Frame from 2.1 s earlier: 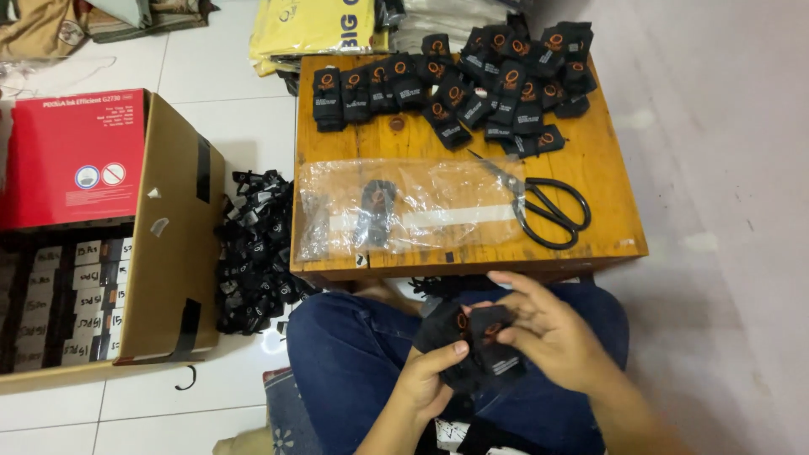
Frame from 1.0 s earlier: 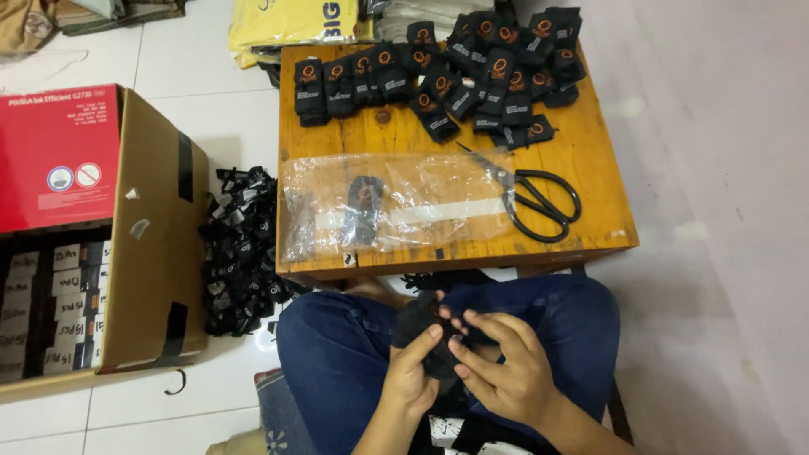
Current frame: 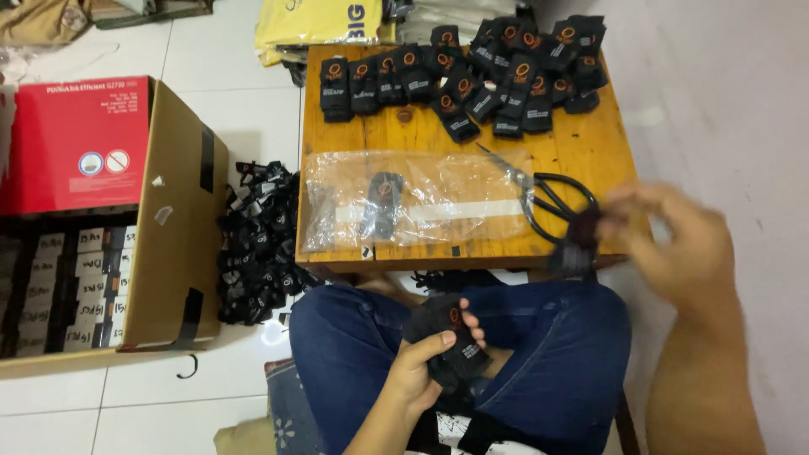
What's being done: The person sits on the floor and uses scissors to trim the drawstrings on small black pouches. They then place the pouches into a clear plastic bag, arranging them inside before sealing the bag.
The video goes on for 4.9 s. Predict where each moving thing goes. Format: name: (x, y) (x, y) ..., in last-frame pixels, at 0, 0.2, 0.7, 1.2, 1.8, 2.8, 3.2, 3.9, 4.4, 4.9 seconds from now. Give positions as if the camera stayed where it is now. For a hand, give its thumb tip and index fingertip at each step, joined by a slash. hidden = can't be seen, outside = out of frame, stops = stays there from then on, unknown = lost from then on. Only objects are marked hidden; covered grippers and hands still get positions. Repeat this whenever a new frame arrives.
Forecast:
stack of black pouches: (446, 341) (461, 353) (459, 351) (438, 342) (446, 341) (461, 343) (470, 340) (502, 325) (600, 308) (566, 324)
black pouch with orange logo: (578, 245) (516, 356) (493, 347) hidden hidden hidden hidden hidden hidden hidden
clear plastic bag: (417, 200) (417, 200) (417, 200) (417, 200) (417, 200) (417, 200) (417, 200) (417, 200) (421, 203) (385, 189)
left hand: (457, 336)/(467, 304) (474, 355)/(485, 319) (475, 346)/(479, 318) (458, 325)/(458, 307) (460, 327)/(459, 312) (481, 340)/(466, 304) (448, 334)/(460, 296) (506, 343)/(474, 286) (560, 237)/(521, 228) (505, 209)/(470, 189)
right hand: (613, 225)/(607, 209) (523, 334)/(506, 317) (484, 325)/(494, 322) (469, 369)/(463, 338) (534, 111)/(555, 106) (505, 335)/(482, 318) (455, 392)/(486, 309) (496, 356)/(510, 307) (623, 323)/(578, 275) (575, 358)/(568, 288)

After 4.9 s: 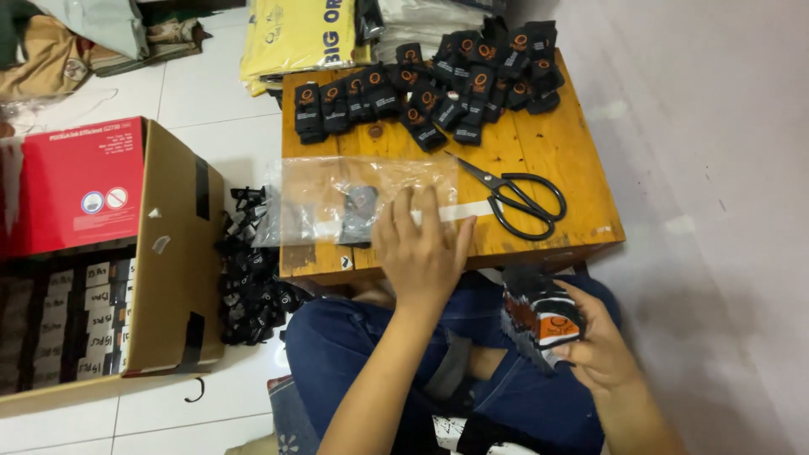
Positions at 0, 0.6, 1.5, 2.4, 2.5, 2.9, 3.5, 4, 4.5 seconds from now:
stack of black pouches: (541, 318) (506, 339) (499, 300) (491, 289) (491, 291) (504, 296) (511, 302) (521, 297) (522, 289)
clear plastic bag: (360, 202) (414, 231) (406, 235) (436, 225) (461, 216) (507, 234) (513, 247) (521, 243) (524, 232)
left hand: (465, 212)/(430, 196) (468, 295)/(473, 284) (467, 322)/(475, 309) (495, 340)/(506, 329) (493, 339)/(499, 330) (469, 330)/(475, 324) (482, 339)/(478, 338) (507, 348)/(494, 339) (525, 365)/(524, 361)
right hand: (550, 352)/(542, 284) (521, 374)/(519, 310) (527, 309)/(515, 295) (508, 319)/(526, 268) (520, 318)/(519, 283) (535, 319)/(510, 290) (529, 340)/(507, 302) (540, 332)/(524, 292) (525, 317)/(538, 284)

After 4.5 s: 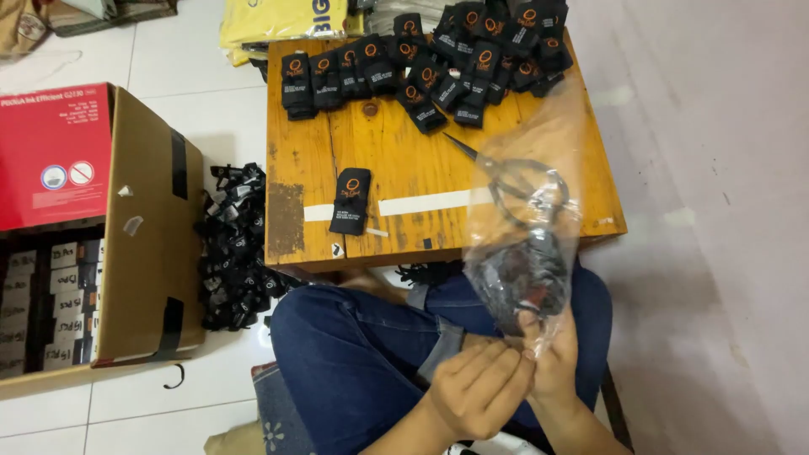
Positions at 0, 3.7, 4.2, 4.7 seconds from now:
stack of black pouches: (523, 281) (480, 293) (473, 293) (468, 292)
clear plastic bag: (527, 221) (455, 223) (458, 248) (439, 237)
left hand: (532, 364)/(530, 360) (457, 343)/(401, 248) (505, 353)/(442, 255) (446, 345)/(414, 250)

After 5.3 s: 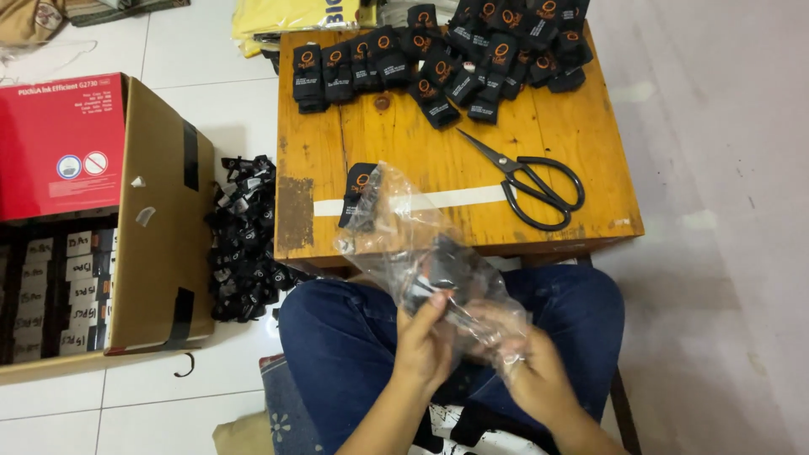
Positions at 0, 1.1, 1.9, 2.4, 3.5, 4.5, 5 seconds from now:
stack of black pouches: (453, 291) (481, 307) (442, 292) (475, 283) (479, 310) (483, 340) (479, 353)
clear plastic bag: (430, 268) (529, 318) (498, 325) (522, 312) (530, 317) (521, 338) (501, 358)
left hand: (448, 298)/(433, 260) (389, 307)/(454, 247) (376, 290)/(425, 248) (421, 295)/(447, 256) (429, 321)/(450, 290) (430, 360)/(478, 287) (430, 404)/(473, 309)
right hand: (494, 339)/(473, 314) (576, 376)/(542, 347) (546, 361)/(497, 363) (533, 355)/(513, 297) (644, 401)/(558, 362) (534, 365)/(537, 352) (514, 363)/(517, 333)

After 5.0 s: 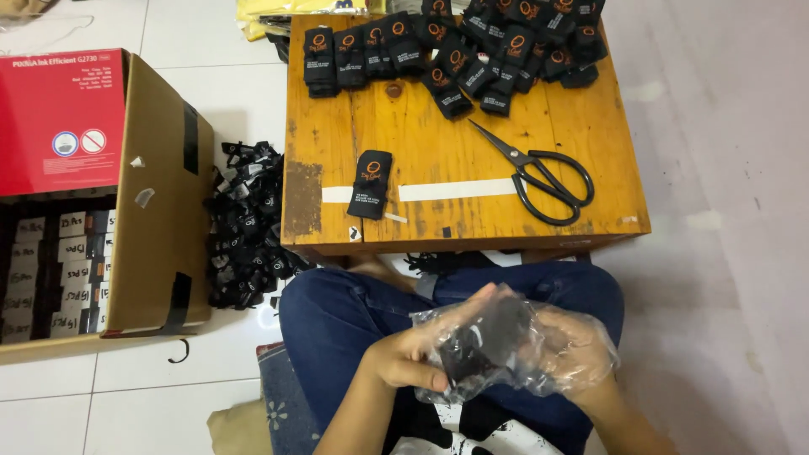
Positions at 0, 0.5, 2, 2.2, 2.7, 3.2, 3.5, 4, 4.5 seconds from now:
stack of black pouches: (490, 339) (499, 344) (488, 326) (488, 331) (491, 332) (503, 338) (492, 359) (484, 382) (472, 339)
clear plastic bag: (512, 344) (512, 357) (505, 347) (505, 349) (503, 352) (505, 349) (496, 370) (495, 381) (491, 346)
left hand: (447, 384)/(489, 293) (488, 381)/(492, 296) (480, 353)/(480, 293) (480, 369)/(481, 297) (487, 362)/(480, 293) (416, 298)/(479, 288) (473, 333)/(477, 323) (494, 319)/(488, 327) (442, 353)/(458, 293)
right hand: (521, 351)/(525, 321) (494, 388)/(501, 325) (498, 360)/(497, 315) (490, 375)/(496, 316) (491, 359)/(506, 308) (500, 373)/(510, 312) (480, 390)/(491, 323) (504, 348)/(478, 328) (491, 378)/(479, 333)

